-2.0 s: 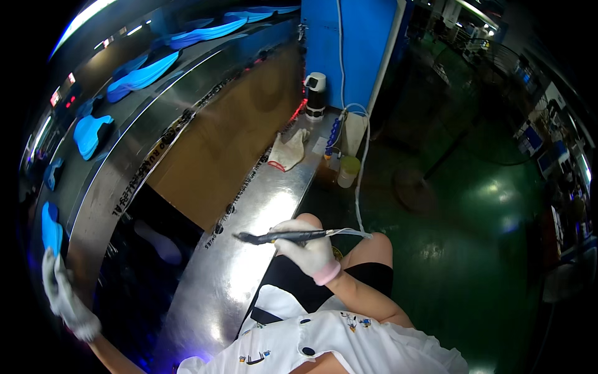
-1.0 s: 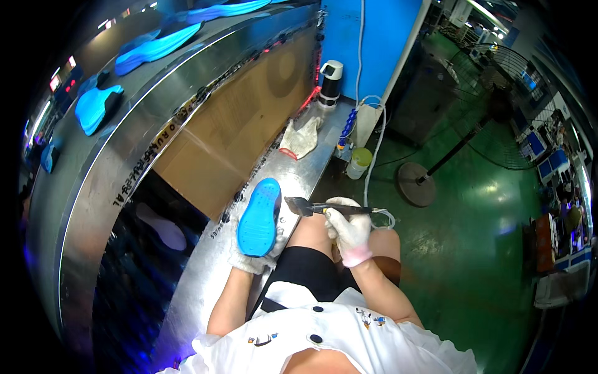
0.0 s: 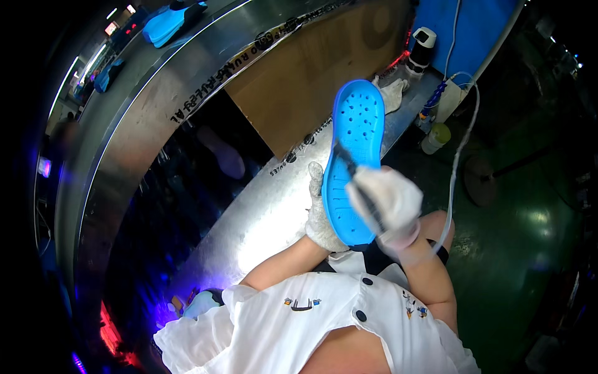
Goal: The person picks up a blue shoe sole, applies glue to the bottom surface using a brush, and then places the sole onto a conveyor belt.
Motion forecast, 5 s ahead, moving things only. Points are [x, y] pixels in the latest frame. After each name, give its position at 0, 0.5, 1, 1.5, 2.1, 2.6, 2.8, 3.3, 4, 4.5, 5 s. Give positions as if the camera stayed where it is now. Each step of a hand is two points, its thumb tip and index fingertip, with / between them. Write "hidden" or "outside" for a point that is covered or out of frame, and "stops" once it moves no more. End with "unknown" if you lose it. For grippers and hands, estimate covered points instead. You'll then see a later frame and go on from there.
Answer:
blue shoe sole: [355, 161] [335, 155] [334, 149] [344, 149] [358, 169] [351, 173] [348, 172] [331, 167] [311, 159] [324, 146] [338, 152]
black glue brush with tube: [361, 189] [377, 194] [339, 231] [331, 220] [340, 224] [354, 216] [349, 240] [351, 240] [392, 203] [370, 207] [371, 152]
left hand: [306, 168]/[359, 160] [289, 154]/[348, 147] [290, 129]/[347, 136] [304, 118]/[351, 131] [330, 133]/[351, 143] [322, 144]/[346, 140] [321, 151]/[342, 140] [300, 151]/[323, 124] [273, 119]/[285, 130] [276, 101]/[331, 125] [285, 134]/[352, 136]
right hand: [356, 188]/[358, 178] [359, 199]/[361, 187] [345, 235]/[335, 224] [335, 229]/[326, 215] [341, 238]/[328, 223] [349, 227]/[339, 215] [354, 232]/[343, 222] [360, 233]/[345, 229] [386, 216]/[382, 205] [368, 218]/[361, 205] [360, 153]/[361, 141]

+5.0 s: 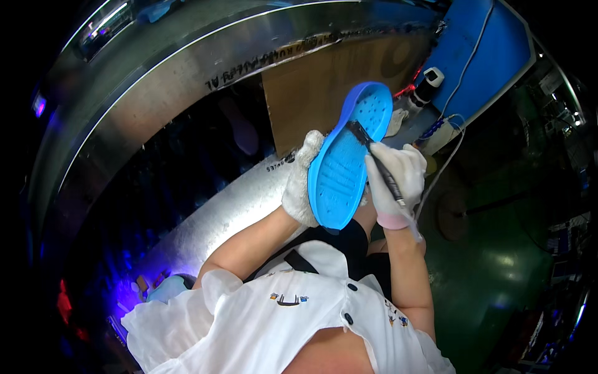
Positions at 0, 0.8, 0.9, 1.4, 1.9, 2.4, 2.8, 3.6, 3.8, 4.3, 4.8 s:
blue shoe sole: [348, 156] [338, 154] [338, 153] [338, 150] [354, 169] [330, 144] [351, 169] [357, 166] [346, 159] [351, 165] [341, 162]
black glue brush with tube: [377, 162] [348, 208] [347, 210] [386, 185] [388, 167] [367, 206] [371, 166] [390, 158] [367, 186] [381, 168] [352, 189]
left hand: [308, 129]/[361, 146] [298, 128]/[353, 139] [299, 127]/[352, 139] [297, 132]/[351, 142] [315, 157]/[360, 162] [292, 132]/[345, 142] [314, 147]/[354, 153] [319, 156]/[363, 162] [308, 145]/[355, 151] [315, 150]/[360, 154] [304, 146]/[347, 150]
right hand: [366, 161]/[371, 150] [340, 214]/[345, 199] [339, 217]/[344, 202] [406, 186]/[390, 177] [388, 169]/[388, 158] [361, 208]/[360, 196] [362, 170]/[365, 155] [398, 164]/[395, 155] [364, 195]/[369, 184] [373, 169]/[378, 155] [346, 204]/[348, 184]

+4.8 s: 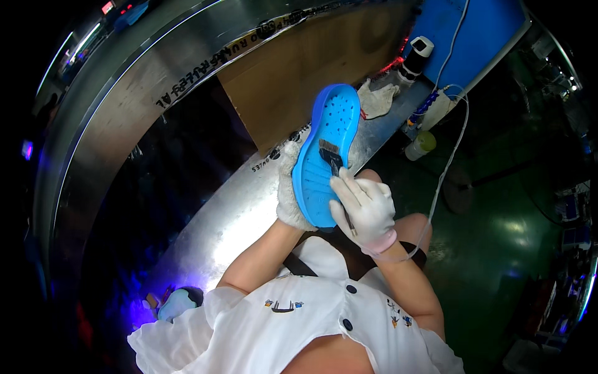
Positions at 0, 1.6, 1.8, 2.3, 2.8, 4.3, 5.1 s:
blue shoe sole: [325, 154] [325, 146] [342, 158] [315, 142] [318, 139] [323, 137] [319, 133]
black glue brush with tube: [340, 184] [353, 213] [375, 173] [357, 221] [351, 211] [350, 221] [373, 224]
left hand: [282, 144]/[332, 140] [283, 141]/[343, 148] [291, 152]/[345, 152] [269, 138]/[332, 134] [274, 130]/[336, 128] stops
right hand: [335, 201]/[335, 180] [359, 216]/[350, 204] [386, 176]/[376, 162] [356, 223]/[353, 210] [354, 214]/[346, 202] [357, 229]/[354, 217] [374, 216]/[371, 203]

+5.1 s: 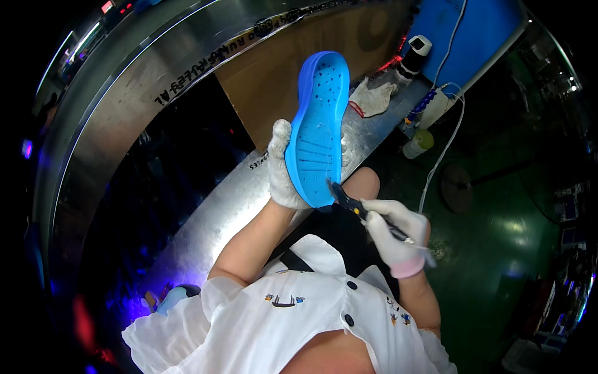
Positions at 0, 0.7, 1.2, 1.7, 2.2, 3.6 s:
blue shoe sole: [317, 130] [346, 141] [310, 124] outside outside hidden
black glue brush with tube: [367, 215] [369, 192] [403, 204] [405, 187] [388, 185] [497, 167]
left hand: [270, 126]/[331, 123] [297, 121]/[357, 127] [228, 98]/[326, 93] [358, 93]/[348, 71] outside [372, 168]/[362, 185]
right hand: [370, 211]/[368, 198] [387, 187]/[371, 186] [418, 191]/[405, 194] [425, 185]/[413, 183] [405, 188]/[398, 185] [494, 287]/[492, 290]

